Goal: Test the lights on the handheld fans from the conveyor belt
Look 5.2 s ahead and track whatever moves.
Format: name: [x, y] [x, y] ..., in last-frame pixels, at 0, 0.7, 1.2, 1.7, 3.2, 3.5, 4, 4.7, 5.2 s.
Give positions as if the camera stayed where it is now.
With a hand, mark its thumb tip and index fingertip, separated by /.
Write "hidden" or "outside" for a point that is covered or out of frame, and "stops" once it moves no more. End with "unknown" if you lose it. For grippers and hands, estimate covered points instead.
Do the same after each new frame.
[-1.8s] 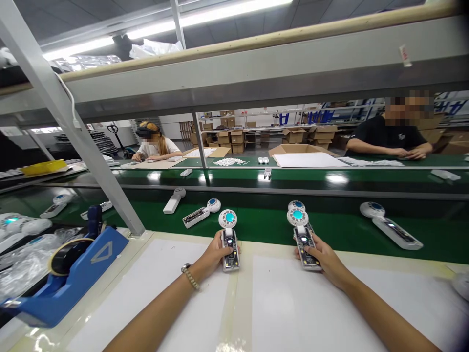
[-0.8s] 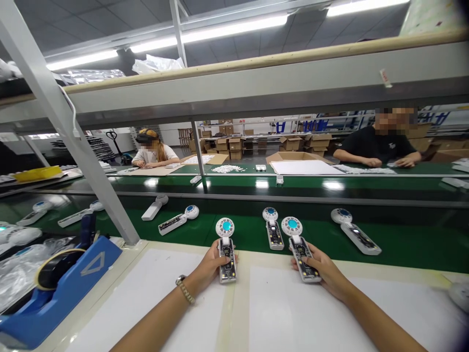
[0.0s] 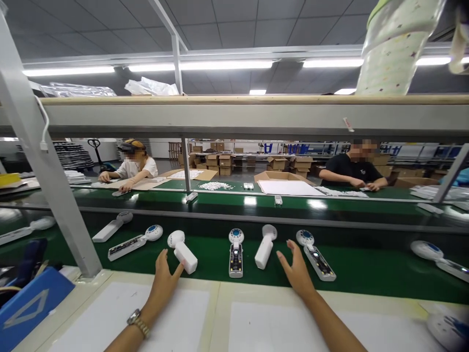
white handheld fan: [236, 252] [222, 246] [223, 271] [227, 279] [231, 285] stops
white handheld fan: [315, 255] [322, 257] [308, 298] [239, 290] [252, 289] stops
left hand: [183, 259]/[170, 249] [227, 255]/[219, 258] [234, 273]/[228, 268] [233, 285]/[232, 269] [240, 290]/[237, 275] [240, 289]/[237, 274] [239, 289]/[236, 274] [240, 297]/[237, 274] [240, 297]/[237, 273]
right hand: [283, 252]/[290, 241] [294, 255]/[294, 255] [273, 274]/[271, 275] [255, 288]/[255, 270] [256, 288]/[258, 272] [255, 287]/[258, 272] [256, 288]/[255, 273] [255, 294]/[256, 273] [256, 297]/[256, 274]

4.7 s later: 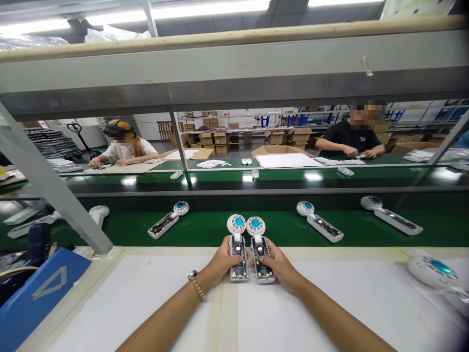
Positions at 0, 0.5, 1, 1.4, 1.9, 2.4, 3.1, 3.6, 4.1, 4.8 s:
white handheld fan: [237, 248] [236, 248] [235, 248] [234, 247] [207, 245] [185, 211] stops
white handheld fan: [260, 249] [260, 249] [259, 249] [260, 250] [303, 243] [282, 220] stops
white handheld fan: [320, 221] [320, 221] [320, 221] [320, 221] [320, 221] [320, 221] [320, 221] [250, 224] [263, 242] [225, 255]
white handheld fan: [391, 215] [391, 215] [391, 215] [391, 215] [391, 215] [391, 215] [314, 200] [418, 211] hidden hidden
left hand: [245, 258]/[240, 240] [245, 258]/[240, 239] [243, 258]/[240, 240] [243, 255]/[242, 240] [206, 221]/[215, 232] [205, 230]/[197, 224] [221, 233]/[220, 230] [237, 224]/[230, 230] [228, 235]/[223, 235] [229, 253]/[226, 242]
right hand: [258, 255]/[258, 238] [259, 257]/[257, 239] [259, 256]/[258, 238] [261, 255]/[258, 240] [310, 220]/[296, 234] [296, 227]/[300, 219] [313, 216]/[314, 219] [296, 219]/[290, 223] [291, 231]/[286, 223] [280, 244]/[280, 231]

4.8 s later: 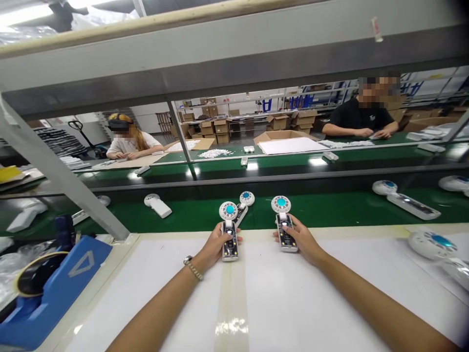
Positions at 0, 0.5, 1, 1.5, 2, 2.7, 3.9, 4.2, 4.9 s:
white handheld fan: [229, 231] [218, 232] [222, 231] [224, 230] [227, 232] [229, 232] [210, 229] [192, 214] [113, 221]
white handheld fan: [284, 224] [257, 224] [264, 221] [269, 221] [273, 220] [275, 221] [274, 211] [152, 202] [152, 202]
white handheld fan: [405, 199] [405, 199] [405, 199] [405, 199] [405, 199] [405, 199] [405, 199] [405, 199] [265, 211]
left hand: [234, 235]/[231, 225] [235, 236]/[231, 226] [236, 238]/[233, 226] [235, 239]/[233, 226] [238, 243]/[235, 227] [238, 242]/[235, 227] [208, 211]/[213, 220] [195, 212]/[184, 210] [229, 233]/[229, 214]
right hand: [282, 225]/[283, 214] [283, 225]/[283, 216] [284, 225]/[286, 214] [281, 226]/[283, 215] [283, 228]/[287, 214] [282, 229]/[285, 213] [273, 204]/[265, 214] [274, 201]/[276, 192] [260, 221]/[264, 217]

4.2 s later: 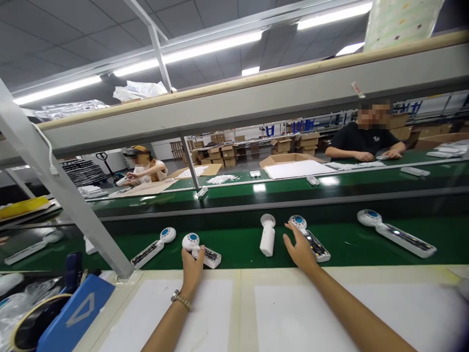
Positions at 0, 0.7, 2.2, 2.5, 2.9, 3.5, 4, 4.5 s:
white handheld fan: [200, 250] [125, 271] stops
white handheld fan: [310, 238] [278, 251] [241, 312] [241, 312] [242, 310] [248, 306] [292, 246] [297, 242]
left hand: [203, 245]/[192, 243] [239, 273]/[238, 251] [239, 277]/[242, 256] [237, 277]/[241, 254] [238, 276]/[242, 254] [238, 276]/[242, 254] [239, 273]/[234, 247] [240, 275]/[239, 257]
right hand: [286, 233]/[288, 223] [272, 258]/[277, 253] [248, 309]/[243, 277] [248, 312]/[244, 277] [248, 311]/[243, 277] [248, 312]/[242, 279] [298, 242]/[299, 230] [302, 241]/[309, 232]

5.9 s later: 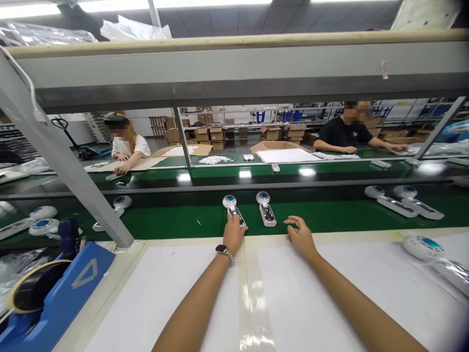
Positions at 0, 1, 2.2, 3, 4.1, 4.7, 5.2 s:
white handheld fan: [234, 211] [282, 214] [305, 199] [306, 197] [307, 196] [311, 189] [284, 189]
left hand: [246, 226]/[242, 221] [268, 226]/[265, 211] [271, 214]/[272, 204] [271, 214]/[271, 204] [270, 214]/[271, 203] [267, 212]/[265, 200] [274, 223]/[275, 215]
right hand: [288, 225]/[289, 218] [275, 228]/[272, 216] [277, 225]/[274, 219] [277, 229]/[273, 218] [279, 229]/[273, 218] [279, 228]/[276, 208] [291, 214]/[286, 212]

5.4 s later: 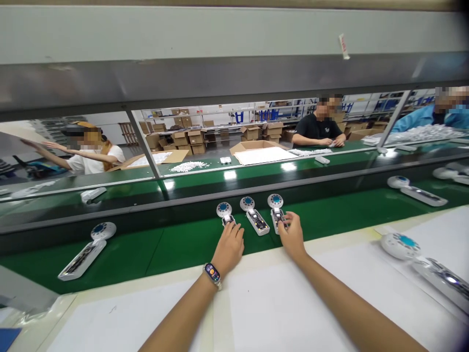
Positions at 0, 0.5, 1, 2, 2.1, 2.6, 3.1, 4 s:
white handheld fan: [227, 217] [171, 236] stops
white handheld fan: [254, 215] [254, 215] [254, 216] [237, 240] [238, 239] [244, 239] stops
white handheld fan: [278, 213] [271, 215] [308, 216] [258, 237] [258, 237] [264, 236] stops
left hand: [243, 239]/[246, 230] [243, 239]/[247, 233] [246, 220]/[236, 216] [242, 244]/[235, 231] [242, 243]/[235, 231] [243, 243]/[236, 231] [244, 243]/[236, 230] [244, 248]/[236, 230]
right hand: [279, 221]/[284, 214] [267, 222]/[270, 218] [264, 225]/[265, 221] [254, 239]/[253, 227] [255, 239]/[253, 227] [256, 237]/[252, 226] [255, 236]/[254, 227] [255, 241]/[253, 228]

